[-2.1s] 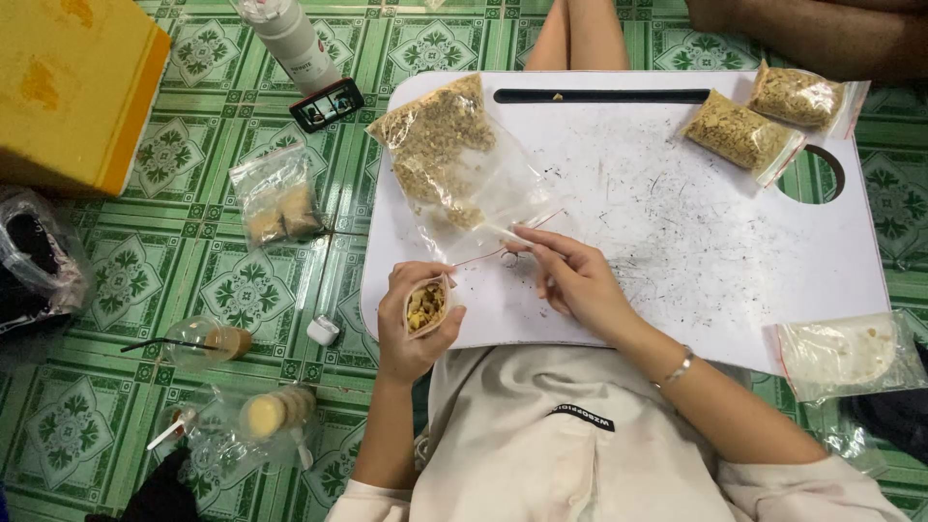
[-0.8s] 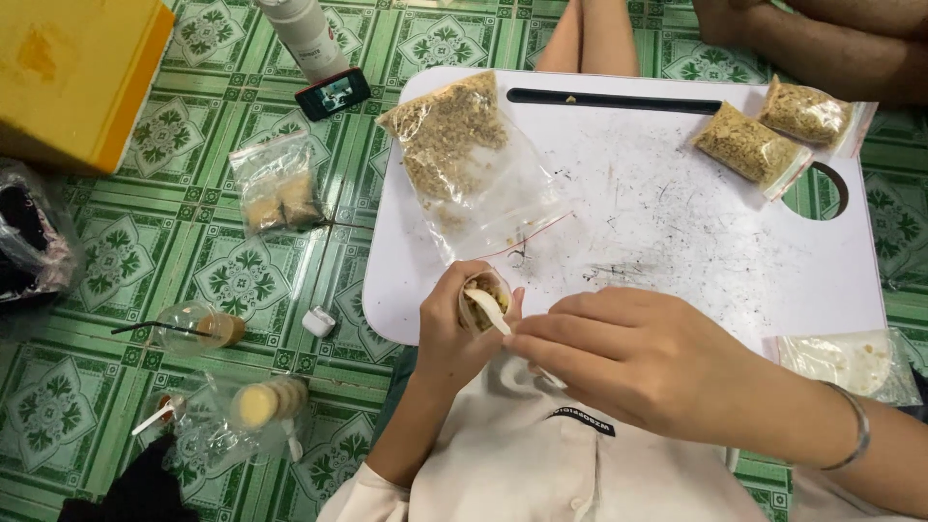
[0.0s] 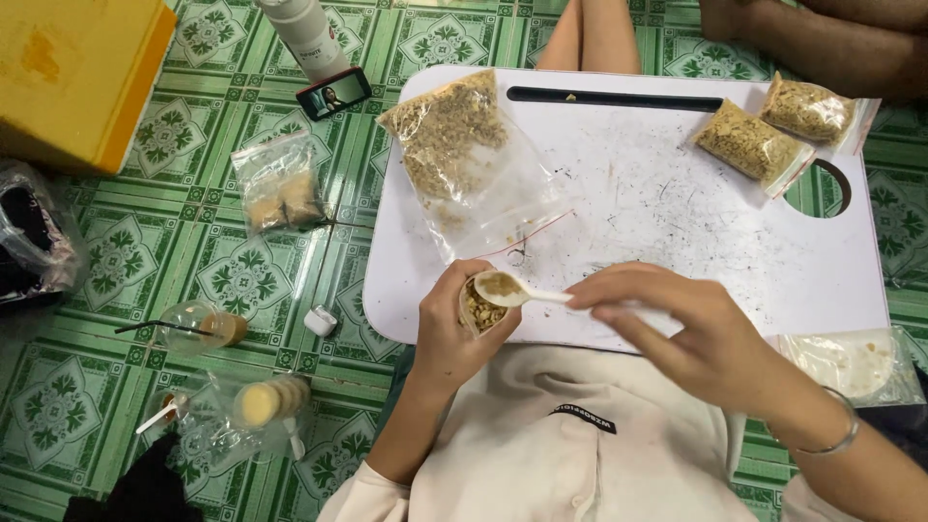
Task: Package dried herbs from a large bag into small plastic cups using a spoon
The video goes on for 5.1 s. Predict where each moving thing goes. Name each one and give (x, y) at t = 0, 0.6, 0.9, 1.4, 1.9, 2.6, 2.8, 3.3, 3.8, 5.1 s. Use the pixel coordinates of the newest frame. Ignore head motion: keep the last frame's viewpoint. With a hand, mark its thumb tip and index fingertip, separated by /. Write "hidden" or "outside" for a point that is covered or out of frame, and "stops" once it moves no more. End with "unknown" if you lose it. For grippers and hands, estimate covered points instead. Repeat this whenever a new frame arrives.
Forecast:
white plastic spoon: (548, 296) (539, 233) (490, 203) (475, 211) (482, 216) (532, 218) (551, 231) (563, 276) (518, 315) (494, 308)
small clear zip bag: (483, 304) (408, 297) (416, 299) (423, 292) (423, 291) (441, 292) (442, 289) (473, 288) (473, 292) (464, 309)
left hand: (515, 312)/(493, 270) (440, 272)/(423, 268) (450, 275)/(431, 273) (440, 261)/(436, 260) (440, 262)/(437, 266) (472, 275)/(451, 257) (467, 269)/(445, 254) (493, 278)/(472, 252) (505, 299)/(484, 261) (504, 341)/(494, 282)
right hand: (602, 329)/(579, 306) (559, 265)/(543, 239) (488, 239)/(490, 234) (475, 246)/(471, 254) (496, 219)/(475, 209) (567, 225)/(541, 212) (594, 240)/(568, 225) (633, 285)/(590, 270) (537, 372)/(514, 338) (512, 332)/(490, 312)

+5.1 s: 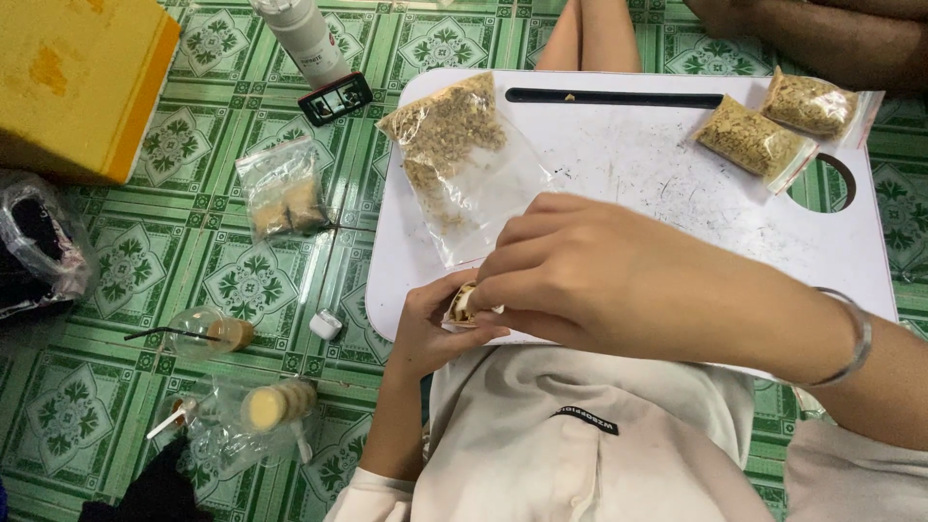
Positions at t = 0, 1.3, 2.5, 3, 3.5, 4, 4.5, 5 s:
white plastic spoon: (486, 306) (532, 221) (544, 223) stops
small clear zip bag: (463, 307) (468, 302) (588, 300) (409, 321) (497, 283) (555, 299) stops
left hand: (504, 339)/(493, 280) (491, 304)/(496, 281) (589, 306)/(591, 295) (395, 330)/(395, 328) (478, 291)/(483, 279) (558, 307)/(556, 295) stops
right hand: (505, 330)/(483, 310) (549, 252)/(557, 209) (615, 299)/(613, 300) (450, 307)/(444, 304) (516, 279)/(517, 273) (563, 309)/(565, 304) (565, 304)/(566, 300) (569, 300)/(567, 298)

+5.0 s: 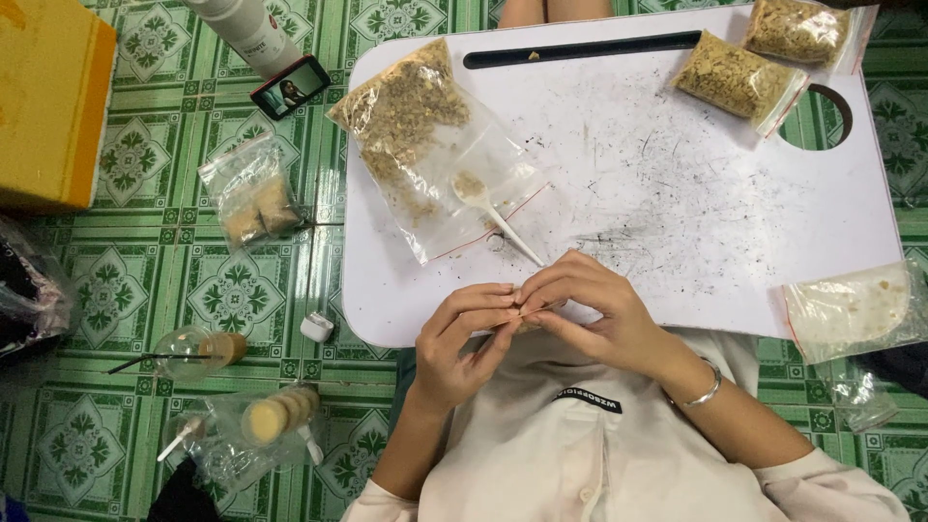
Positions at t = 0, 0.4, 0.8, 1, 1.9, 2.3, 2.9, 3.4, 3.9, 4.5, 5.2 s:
small clear zip bag: (519, 316) (519, 311) (516, 311) (518, 315) (714, 114) (672, 82) stops
small clear zip bag: (854, 310) (854, 310) (854, 310) (854, 310) (854, 310) (854, 310) (783, 309) (528, 333) (536, 351) (527, 320) (526, 304)
left hand: (520, 316)/(517, 311) (522, 309)/(514, 307) (517, 314)/(511, 311) (519, 319)/(511, 313) (478, 312)/(465, 335) (467, 308)/(463, 328) (465, 324)/(466, 335) (571, 349)/(502, 286) (568, 349)/(532, 282) (552, 336)/(510, 260) (526, 313)/(502, 256)
right hand: (528, 314)/(526, 311) (524, 307)/(523, 304) (528, 310)/(521, 308) (529, 313)/(525, 308) (755, 105)/(775, 115) (751, 125)/(792, 74) (752, 356)/(754, 325) (551, 372)/(534, 345) (574, 360)/(563, 346) (553, 324)/(551, 313) (543, 327)/(545, 318)

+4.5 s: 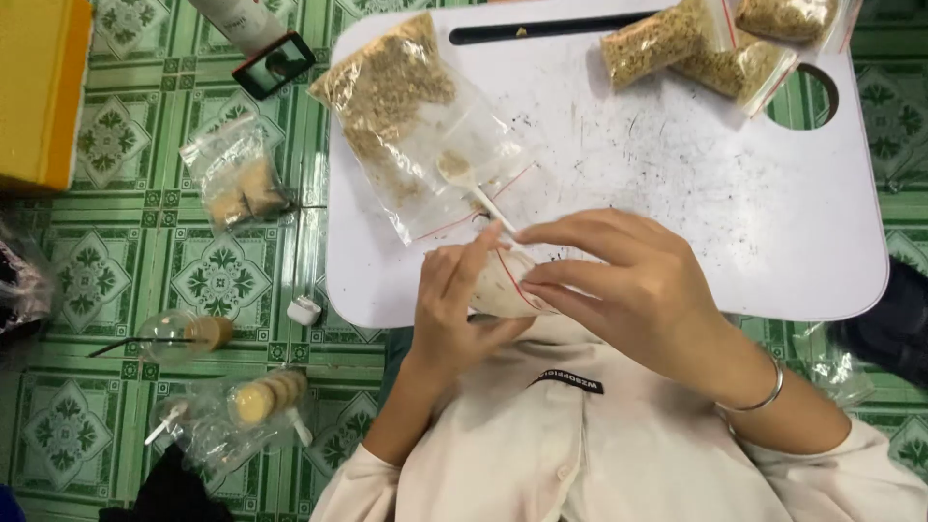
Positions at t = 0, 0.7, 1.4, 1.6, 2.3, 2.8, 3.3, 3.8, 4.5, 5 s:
white plastic spoon: (483, 199) (483, 199) (483, 199) (475, 191) (483, 167) (476, 154) (485, 154) (483, 148) (478, 149) (492, 157)
large zip bag of dried herbs: (418, 126) (418, 126) (418, 126) (418, 126) (418, 126) (418, 126) (418, 126) (418, 126) (412, 113) (407, 110)
small clear zip bag: (505, 283) (503, 267) (417, 264) (367, 264) (417, 282) (409, 283) (412, 281) (413, 281) (410, 284) (392, 287)
left hand: (536, 307)/(493, 225) (511, 283)/(485, 222) (464, 258)/(414, 220) (419, 259)/(372, 211) (472, 288)/(445, 234) (467, 291)/(437, 237) (469, 291)/(442, 238) (471, 290)/(445, 236) (467, 285)/(442, 233) (454, 278)/(432, 229)
right hand: (535, 291)/(532, 279) (525, 294)/(526, 284) (514, 230)/(523, 192) (504, 231)/(512, 214) (513, 192)/(506, 183) (511, 167)/(503, 157) (524, 176)/(514, 174) (522, 167)/(519, 163) (518, 162)/(514, 159) (529, 167)/(523, 159)

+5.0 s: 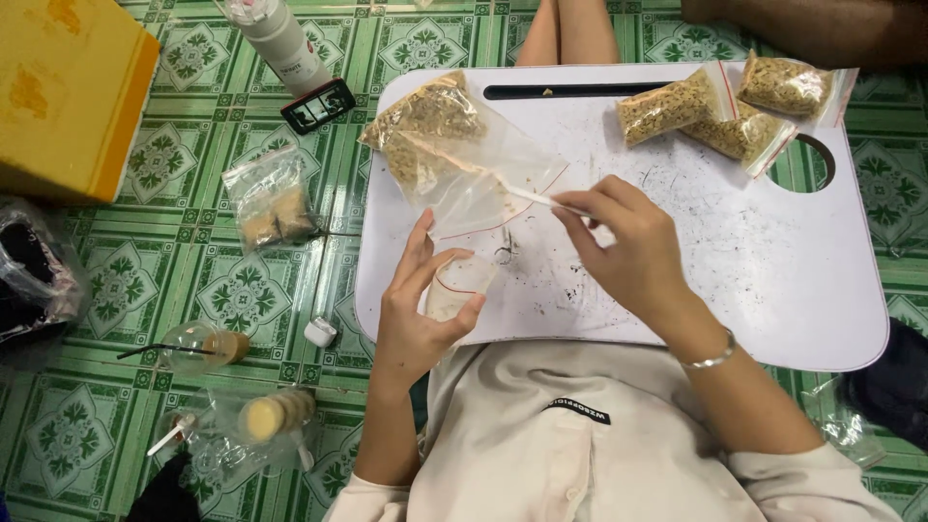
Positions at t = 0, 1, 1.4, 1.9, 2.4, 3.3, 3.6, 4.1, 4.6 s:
white plastic spoon: (531, 196) (493, 156) (474, 146) (465, 138) (461, 131) (456, 152) (476, 182) (431, 149) (431, 153)
large zip bag of dried herbs: (454, 152) (444, 147) (451, 148) (450, 150) (452, 151) (441, 158) (434, 163) (440, 164) (442, 169)
small clear zip bag: (457, 289) (481, 293) (485, 293) (487, 297) (479, 299) (464, 301) (461, 303) (443, 309) (354, 192)
left hand: (489, 299)/(471, 254) (514, 316)/(498, 263) (521, 315)/(505, 262) (517, 317)/(505, 270) (510, 320)/(498, 273) (495, 322)/(482, 274) (493, 327)/(481, 279) (470, 340)/(465, 288) (342, 144)/(353, 178)
right hand: (561, 207)/(557, 200) (539, 159)/(537, 180) (507, 154)/(506, 159) (499, 164)/(497, 161) (486, 151)/(484, 117) (468, 173)/(473, 180) (493, 199)/(508, 212) (440, 181)/(432, 152) (428, 174)/(412, 157)

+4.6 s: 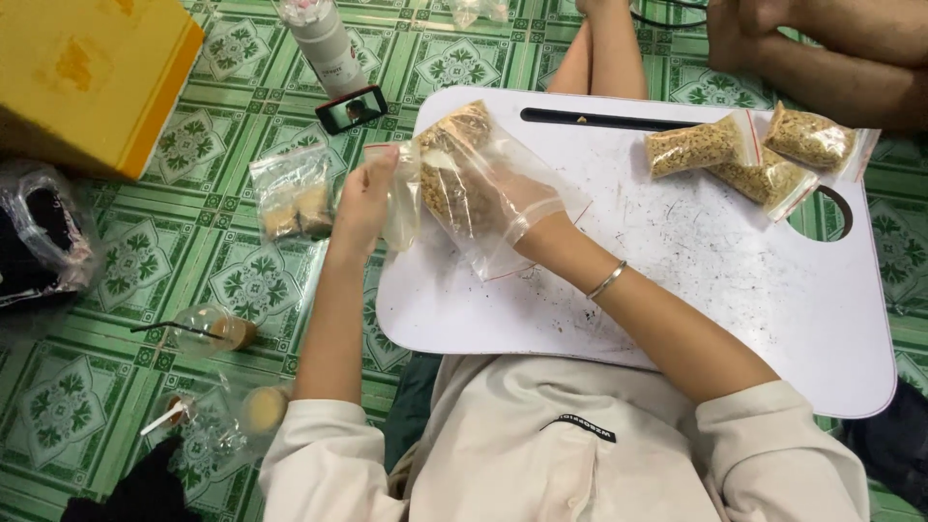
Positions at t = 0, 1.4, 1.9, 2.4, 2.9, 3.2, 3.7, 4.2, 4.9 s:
white plastic spoon: (478, 167) (505, 217) (539, 206) (549, 202) (535, 220) (535, 222) (510, 222) (521, 223) (551, 237)
small clear zip bag: (397, 196) (430, 159) (399, 226) (509, 310) (494, 309) (475, 313) (483, 302) (481, 303) (476, 294)
left hand: (394, 150)/(397, 182) (422, 116)/(427, 132) (391, 197)/(387, 179) (544, 316)/(526, 280) (528, 313)/(511, 280) (504, 305)/(485, 277) (513, 295)/(495, 264) (510, 308)/(484, 271) (501, 306)/(474, 264)
right hand: (476, 185)/(459, 168) (541, 243)/(537, 251) (561, 230)/(556, 211) (576, 217)/(570, 208) (556, 228)/(548, 217) (555, 230)/(547, 219) (534, 226)/(524, 220) (538, 226)/(531, 221) (589, 242)/(577, 237)

